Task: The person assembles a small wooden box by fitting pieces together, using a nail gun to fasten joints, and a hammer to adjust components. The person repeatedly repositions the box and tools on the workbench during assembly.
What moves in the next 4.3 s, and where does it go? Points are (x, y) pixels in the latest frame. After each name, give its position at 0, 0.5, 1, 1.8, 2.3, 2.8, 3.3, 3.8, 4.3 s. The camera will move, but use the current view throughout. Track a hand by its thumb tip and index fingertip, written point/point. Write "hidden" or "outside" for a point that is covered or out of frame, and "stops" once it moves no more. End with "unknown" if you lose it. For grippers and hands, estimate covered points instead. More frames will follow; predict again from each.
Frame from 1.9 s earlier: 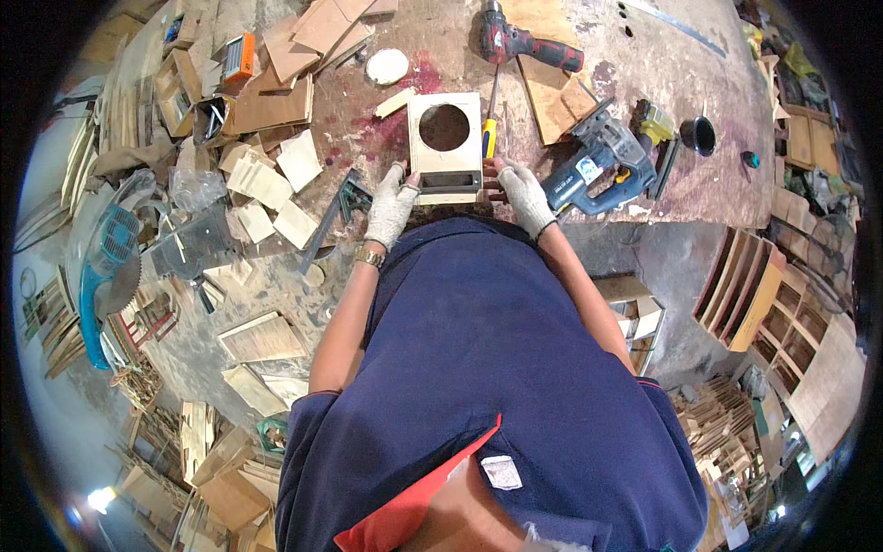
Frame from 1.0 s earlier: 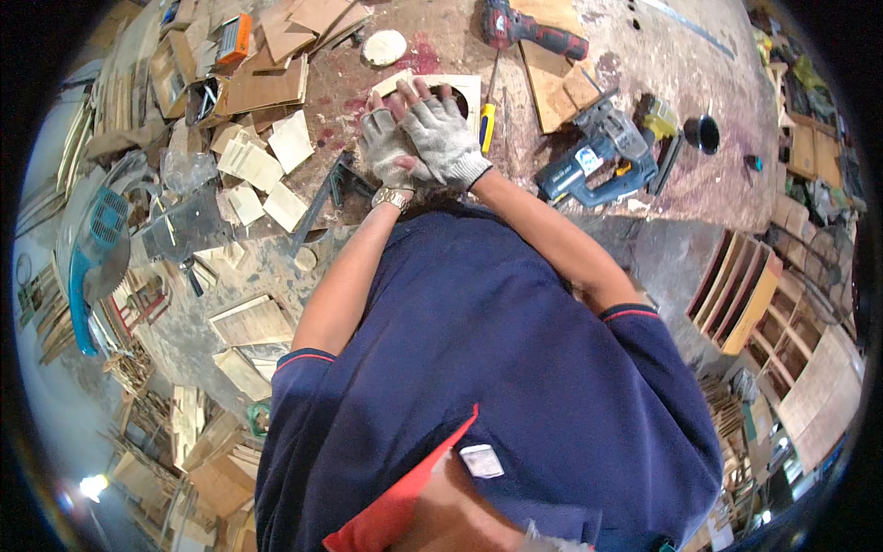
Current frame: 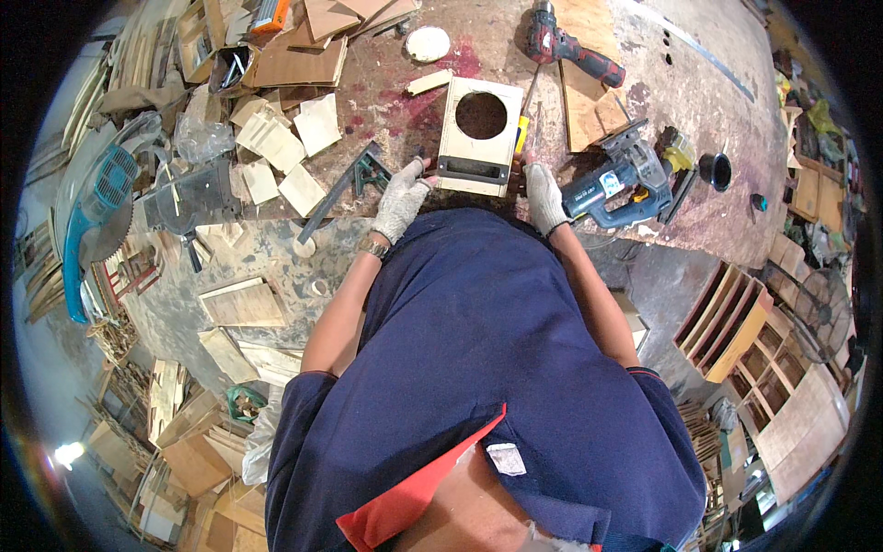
small wooden box with round hole: (477, 137) (470, 134) (442, 128) (410, 124) (408, 132) (424, 126) (434, 120) (441, 124) (453, 139)
gray rectangular plastic port insert: (472, 170) (468, 169) (452, 169) (416, 170) (429, 178) (433, 176) (436, 173) (448, 168) (459, 172)
left hand: (431, 174)/(426, 161) (441, 159)/(421, 149) (425, 174)/(407, 158) (362, 185)/(378, 167) (351, 199)/(364, 176) (376, 193)/(375, 164) (365, 183)/(376, 158) (391, 183)/(387, 169) (376, 183)/(361, 179)
right hand: (528, 151)/(508, 157) (524, 142)/(503, 153) (471, 136)/(464, 152) (472, 141)/(459, 124) (472, 226)/(482, 109) (471, 196)/(489, 115) (477, 171)/(483, 127) (481, 168)/(495, 120) (476, 171)/(495, 136)

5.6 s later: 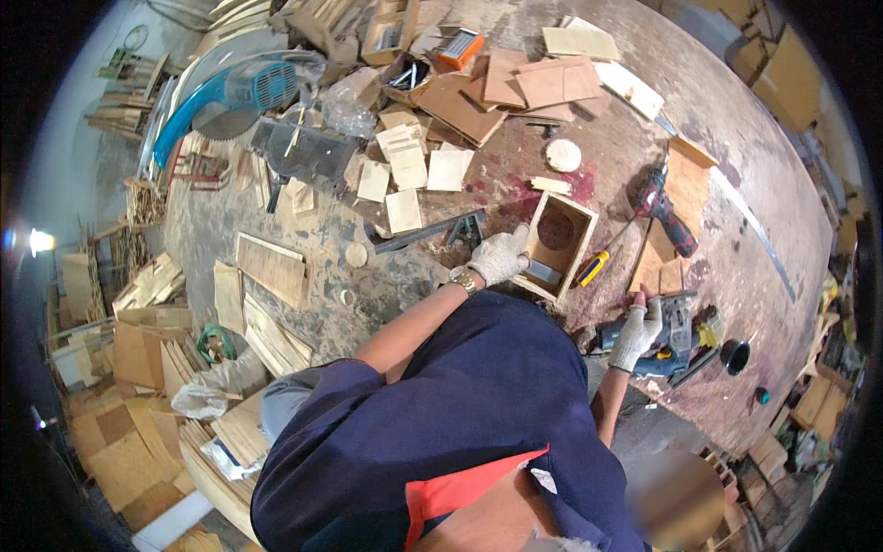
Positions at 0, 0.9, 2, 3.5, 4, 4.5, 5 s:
small wooden box with round hole: (555, 246) (553, 243) (553, 243) (560, 274) (559, 256) (567, 254) (550, 212)
gray rectangular plastic port insert: (542, 272) (540, 267) (540, 267) (514, 270) (512, 243) (526, 242) (536, 253)
claw hammer: hidden hidden (490, 120) hidden (614, 339) (616, 339) (652, 317)
left hand: (528, 257)/(518, 238) (386, 110)/(374, 108) (454, 141)/(460, 127) (451, 215)/(502, 224) (452, 215)/(498, 222) (465, 206)/(515, 214) (563, 266)/(557, 244)
right hand: (642, 293)/(640, 286) (582, 298)/(589, 294) (561, 269)/(583, 242) (674, 318)/(653, 313) (674, 317)/(652, 313) (672, 314)/(653, 311) (625, 303)/(627, 296)

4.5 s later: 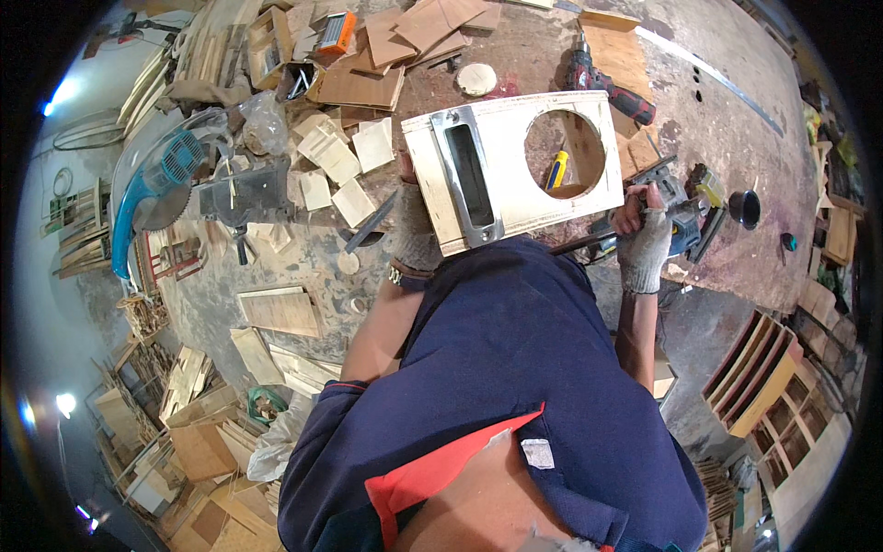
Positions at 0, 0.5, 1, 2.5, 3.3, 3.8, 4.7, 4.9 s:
small wooden box with round hole: (513, 170) (482, 138) (498, 158) (513, 134) (515, 125) (467, 118) (454, 135) (457, 136)
gray rectangular plastic port insert: (466, 177) (488, 183) (504, 188) (512, 169) (512, 151) (467, 113) (450, 121) (452, 122)
claw hammer: (607, 235) (635, 197) (570, 201) (550, 195) (546, 183) (630, 185) (625, 176) (623, 175)
left hand: (387, 172)/(440, 155) (516, 184)/(502, 165) (486, 159)/(449, 138) (491, 131)/(474, 117) (497, 123)/(484, 104) (435, 121)/(447, 115) (442, 134)/(395, 107) (445, 135)/(400, 108)
right hand: (654, 186)/(633, 190) (599, 193)/(599, 186) (580, 234)/(581, 223) (583, 240)/(573, 201) (576, 238)/(570, 205) (622, 233)/(612, 216) (621, 222)/(611, 206) (620, 220)/(611, 204)

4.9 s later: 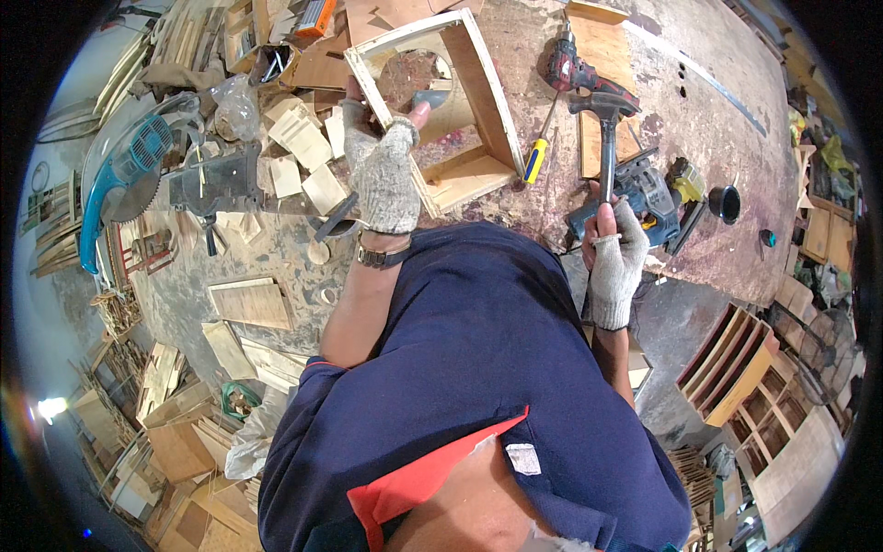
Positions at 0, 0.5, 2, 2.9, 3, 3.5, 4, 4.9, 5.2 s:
small wooden box with round hole: (435, 113) (436, 120) (482, 176) (496, 185) (501, 185) (505, 186) (501, 186) (511, 193) (516, 195)
claw hammer: (607, 159) (599, 155) (548, 137) (501, 82) stops
blue cordless jigsaw: (633, 204) (633, 204) (633, 204) (633, 204) (633, 204) (633, 204) (620, 197) (500, 213) (490, 199)
left hand: (423, 111)/(376, 85) (435, 106)/(374, 82) (442, 175)/(424, 162) (459, 186)/(438, 151) (464, 186)/(443, 154) (471, 191)/(448, 157) (468, 197)/(440, 164) (453, 218)/(452, 169) (459, 224)/(455, 177)
right hand: (602, 203)/(592, 188) (596, 201)/(587, 187) (555, 171)/(558, 165) (666, 203)/(684, 209) (669, 207)/(683, 218) (674, 210)/(660, 208) (649, 216)/(647, 209) (509, 263)/(518, 242) (490, 238)/(502, 224)

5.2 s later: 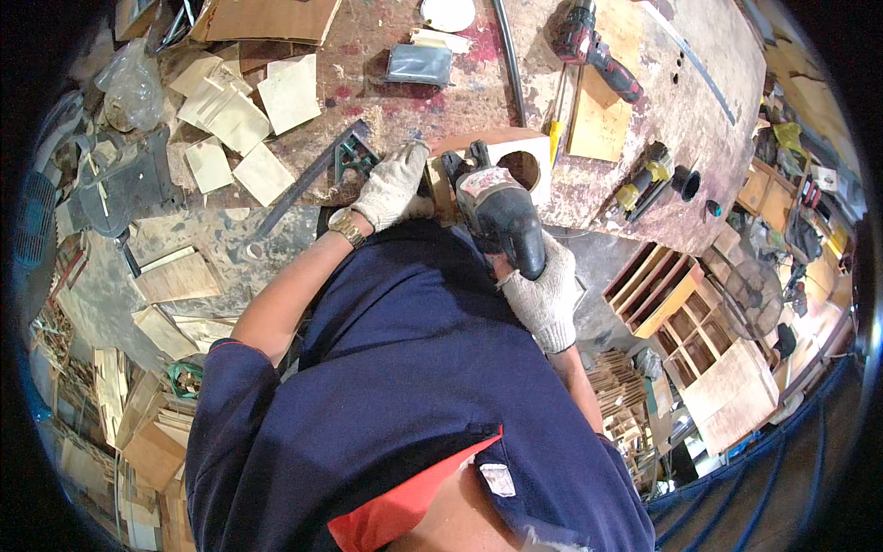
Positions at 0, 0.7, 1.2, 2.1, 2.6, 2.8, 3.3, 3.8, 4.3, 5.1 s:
small wooden box with round hole: (491, 168) (492, 168) (491, 170) (492, 170) (492, 169) (490, 169) (492, 170) (490, 173) (474, 184) (469, 181)
blue cordless jigsaw: (497, 210) (495, 204) (485, 211) (472, 213) (474, 222) (485, 231) (472, 222) (505, 249) (569, 271) (554, 211)
left hand: (428, 201)/(424, 147) (433, 204)/(427, 151) (423, 183)/(428, 147) (413, 189)/(420, 149) (410, 186)/(423, 151) (422, 143)/(441, 130) (437, 136)/(454, 131) (437, 150)/(428, 126) (470, 141)/(487, 103) (446, 176)/(446, 142)
right hand: (501, 258)/(509, 236) (499, 253)/(510, 233) (495, 268)/(501, 242) (479, 269)/(488, 240) (480, 279)/(491, 247) (487, 286)/(501, 253) (477, 281)/(491, 248) (516, 308)/(520, 273) (572, 318)/(579, 298) (593, 256)/(582, 217)

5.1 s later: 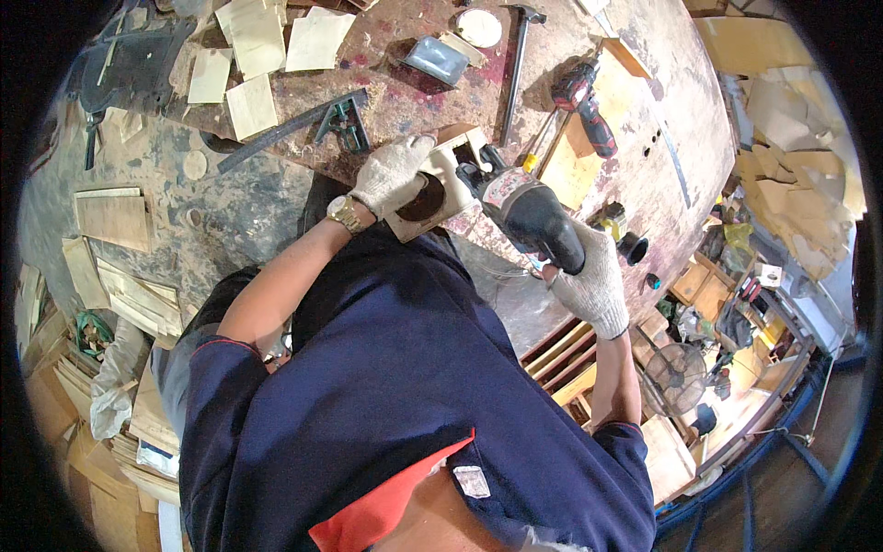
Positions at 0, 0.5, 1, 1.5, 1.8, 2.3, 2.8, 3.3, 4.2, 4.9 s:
small wooden box with round hole: (437, 185) (440, 183) (440, 182) (440, 182) (439, 181) (439, 181) (439, 183) (440, 178) (430, 143) (430, 143)
gray rectangular plastic port insert: (436, 61) (436, 61) (436, 61) (436, 61) (436, 61) (436, 61) (436, 61) (436, 61) (436, 61) (412, 33)
blue cordless jigsaw: (526, 211) (513, 189) (517, 185) (516, 180) (518, 180) (500, 191) (495, 188) (508, 205) (551, 219) (542, 213)
left hand: (418, 174)/(429, 143) (426, 169)/(433, 150) (422, 171)/(431, 152) (420, 166)/(430, 148) (418, 166)/(430, 148) (419, 166)/(432, 146) (425, 167)/(437, 153) (420, 166)/(430, 141) (401, 76)/(423, 38) (400, 34)/(383, 39)
right hand: (551, 268)/(546, 232) (532, 223)/(530, 203) (536, 219)/(533, 204) (534, 217)/(532, 203) (533, 215)/(532, 201) (516, 234)/(513, 216) (509, 234)/(507, 213) (524, 251)/(521, 226) (573, 251)/(571, 232) (555, 243)/(551, 237)

